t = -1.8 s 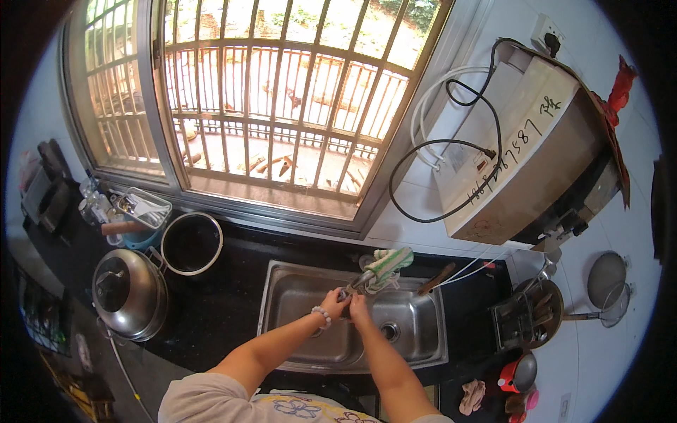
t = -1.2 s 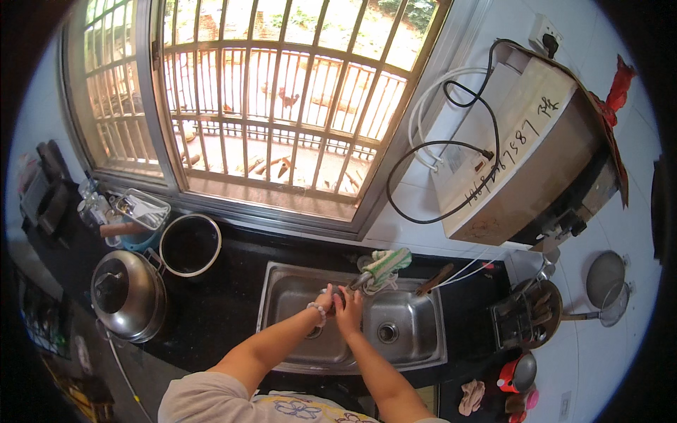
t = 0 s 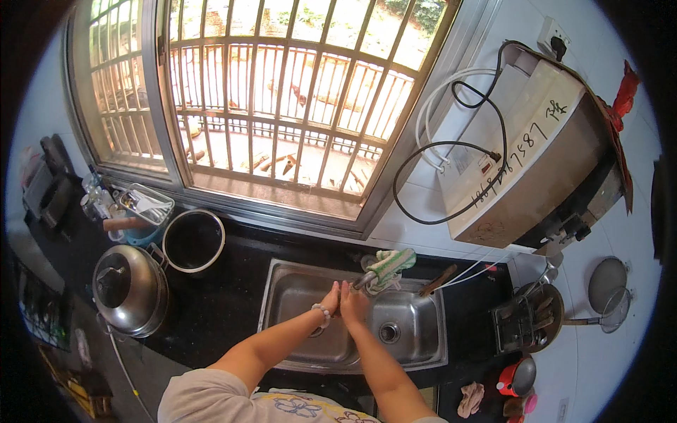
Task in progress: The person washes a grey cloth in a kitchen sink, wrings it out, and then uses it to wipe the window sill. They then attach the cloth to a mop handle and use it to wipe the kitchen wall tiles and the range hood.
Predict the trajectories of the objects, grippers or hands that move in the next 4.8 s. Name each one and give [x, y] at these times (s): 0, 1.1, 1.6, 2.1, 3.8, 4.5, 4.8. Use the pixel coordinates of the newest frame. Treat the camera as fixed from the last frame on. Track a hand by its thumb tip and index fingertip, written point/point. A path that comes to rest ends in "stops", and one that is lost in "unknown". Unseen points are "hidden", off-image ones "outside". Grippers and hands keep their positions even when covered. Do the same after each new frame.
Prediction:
left hand: [343, 284]/[348, 293] [339, 286]/[343, 292] [351, 294]/[349, 291] [335, 281]/[336, 283] [350, 300]/[344, 287] [336, 284]/[339, 290] [337, 286]/[343, 296]
right hand: [343, 286]/[347, 290] [335, 291]/[358, 282] [357, 286]/[358, 294] [337, 289]/[348, 282] [356, 288]/[355, 293] [333, 293]/[346, 286] [342, 292]/[350, 296]

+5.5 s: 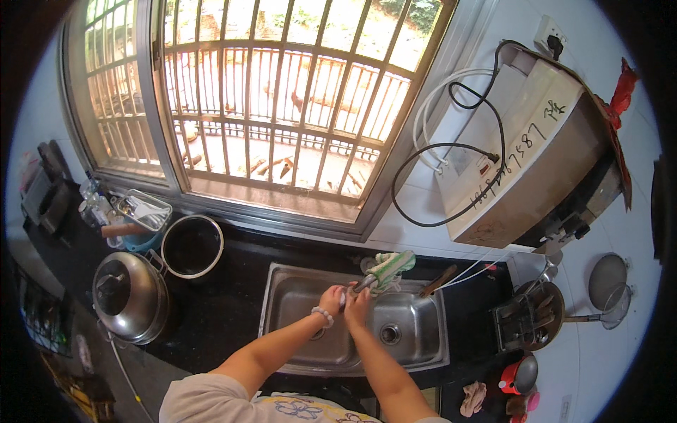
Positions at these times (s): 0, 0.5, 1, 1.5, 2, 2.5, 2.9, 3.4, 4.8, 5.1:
left hand: [341, 288]/[344, 287] [343, 288]/[348, 295] [351, 297]/[354, 293] [330, 284]/[338, 292] [353, 295]/[356, 298] [346, 281]/[342, 286] [347, 281]/[351, 302] [356, 298]/[354, 293] [343, 286]/[345, 286] [344, 287]/[350, 296]
right hand: [348, 291]/[354, 285] [344, 292]/[354, 295] [358, 292]/[359, 292] [332, 296]/[342, 289] [357, 293]/[360, 298] [343, 295]/[357, 289] [353, 294]/[357, 300] [363, 289]/[366, 292] [335, 288]/[348, 286] [341, 289]/[350, 297]

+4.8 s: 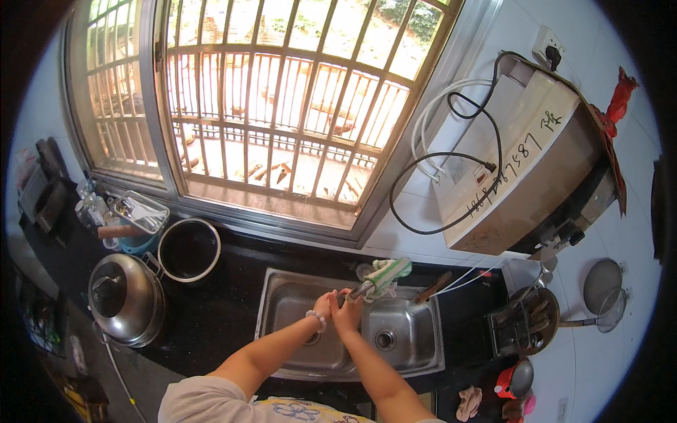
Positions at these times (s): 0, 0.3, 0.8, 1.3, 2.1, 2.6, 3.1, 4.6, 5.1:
grey cloth mop pad: [340, 300] [342, 304] [342, 310] [341, 310] [340, 310] [337, 316] [323, 327] [322, 347] [298, 377]
left hand: [339, 292]/[341, 292] [340, 293]/[345, 302] [343, 295]/[346, 307] [340, 297]/[341, 306] [333, 298]/[333, 300] [334, 321]/[323, 306] [327, 350]/[326, 339] [325, 367]/[325, 361] [259, 361]/[257, 347]
right hand: [331, 294]/[344, 291] [337, 294]/[345, 302] [345, 296]/[350, 302] [339, 299]/[345, 305] [403, 300]/[390, 298] [385, 299]/[380, 296] [313, 330]/[329, 322] [317, 344]/[324, 346] [321, 386]/[318, 373]

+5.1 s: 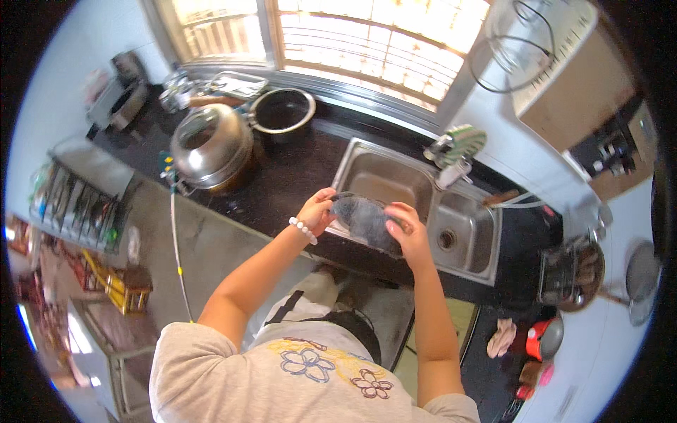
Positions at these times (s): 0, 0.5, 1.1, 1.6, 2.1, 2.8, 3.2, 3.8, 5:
grey cloth mop pad: [366, 221] [206, 244] [138, 248] [140, 214] [150, 172] [155, 158] [147, 153] [101, 159] [102, 190]
long-handled mop with teal triangular head: [175, 227] [175, 227] [175, 227] [175, 227] [202, 209] [206, 207] [173, 206] [155, 197] [152, 210]
left hand: [332, 204]/[333, 191] [165, 235]/[166, 216] [134, 252]/[132, 241] [130, 220]/[128, 204] [151, 158]/[161, 167] [177, 166]/[179, 169] [136, 184]/[140, 175] [116, 196]/[120, 185] [96, 198]/[102, 194]
right hand: [389, 225]/[389, 211] [239, 243]/[238, 230] [163, 265]/[166, 244] [151, 206]/[155, 200] [151, 174]/[156, 163] [160, 153]/[163, 142] [154, 143]/[154, 136] [95, 144]/[95, 137] [97, 171]/[100, 164]

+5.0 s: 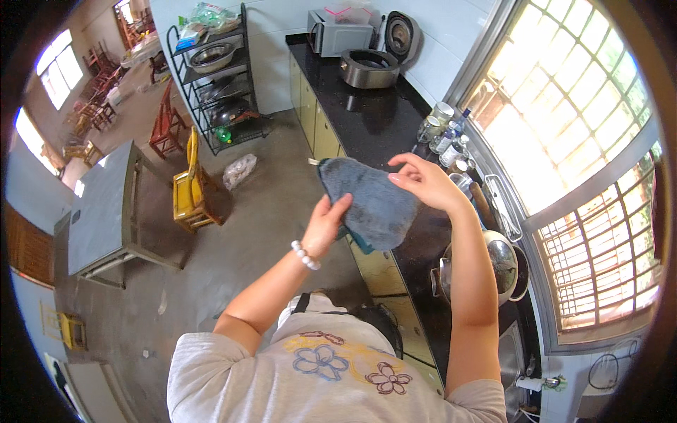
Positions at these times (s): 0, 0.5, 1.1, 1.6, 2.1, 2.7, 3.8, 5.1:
grey cloth mop pad: [370, 203] [364, 203] [356, 191] [360, 192] [358, 195] [369, 208] [372, 218] [347, 236]
long-handled mop with teal triangular head: [354, 238] [334, 245] [342, 233] [352, 233] [359, 214] [354, 215] [311, 261] [297, 280]
left hand: [348, 196]/[352, 194] [328, 190]/[334, 185] [326, 186]/[330, 181] [332, 190]/[339, 184] [353, 208]/[341, 187] [348, 216]/[338, 188] [327, 169]/[320, 157] [303, 288]/[294, 281]
right hand: [395, 181]/[396, 170] [409, 197]/[416, 194] [399, 228]/[404, 225] [390, 224]/[384, 222] [374, 240]/[378, 235] [439, 209]/[446, 211] [416, 226]/[424, 211] [414, 256]/[418, 241]

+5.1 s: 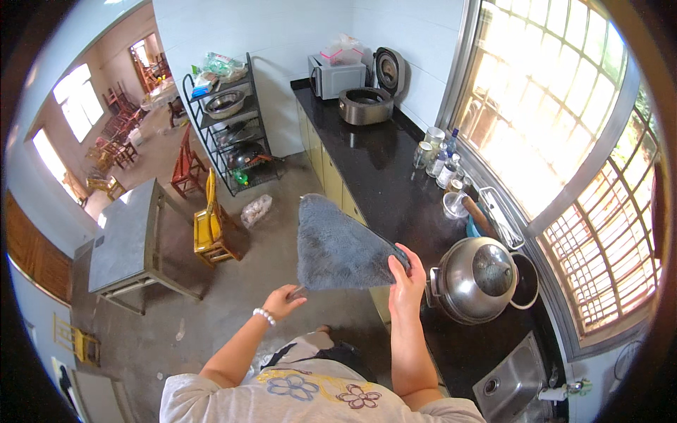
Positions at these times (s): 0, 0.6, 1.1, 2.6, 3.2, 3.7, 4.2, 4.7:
grey cloth mop pad: [338, 249] [319, 176] hidden hidden hidden hidden hidden hidden
long-handled mop with teal triangular head: [298, 292] [271, 276] outside hidden hidden hidden hidden hidden
left hand: [305, 300]/[298, 295] [272, 264]/[282, 277] outside unknown
right hand: [394, 258]/[398, 246] [326, 317]/[327, 308] outside unknown

